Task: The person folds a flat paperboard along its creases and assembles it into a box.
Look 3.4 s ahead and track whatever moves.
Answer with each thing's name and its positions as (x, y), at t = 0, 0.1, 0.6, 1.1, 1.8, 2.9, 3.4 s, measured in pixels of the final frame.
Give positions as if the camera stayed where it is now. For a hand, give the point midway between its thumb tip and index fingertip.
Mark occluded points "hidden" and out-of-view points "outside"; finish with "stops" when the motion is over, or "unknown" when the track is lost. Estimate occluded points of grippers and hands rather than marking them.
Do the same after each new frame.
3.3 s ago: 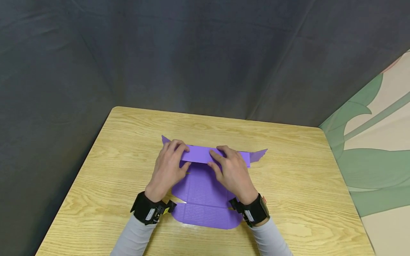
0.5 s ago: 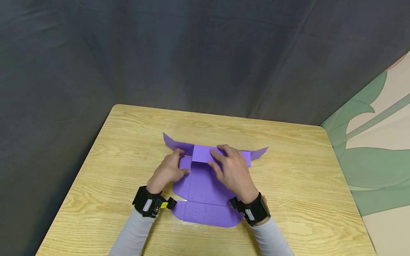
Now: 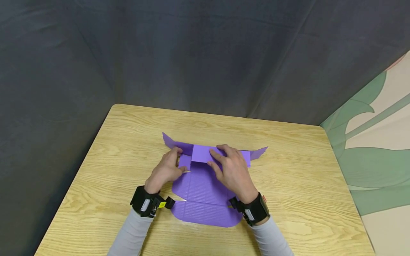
left hand: (188, 159) (187, 158) (189, 158) (194, 160) (197, 160) (195, 160) (182, 144)

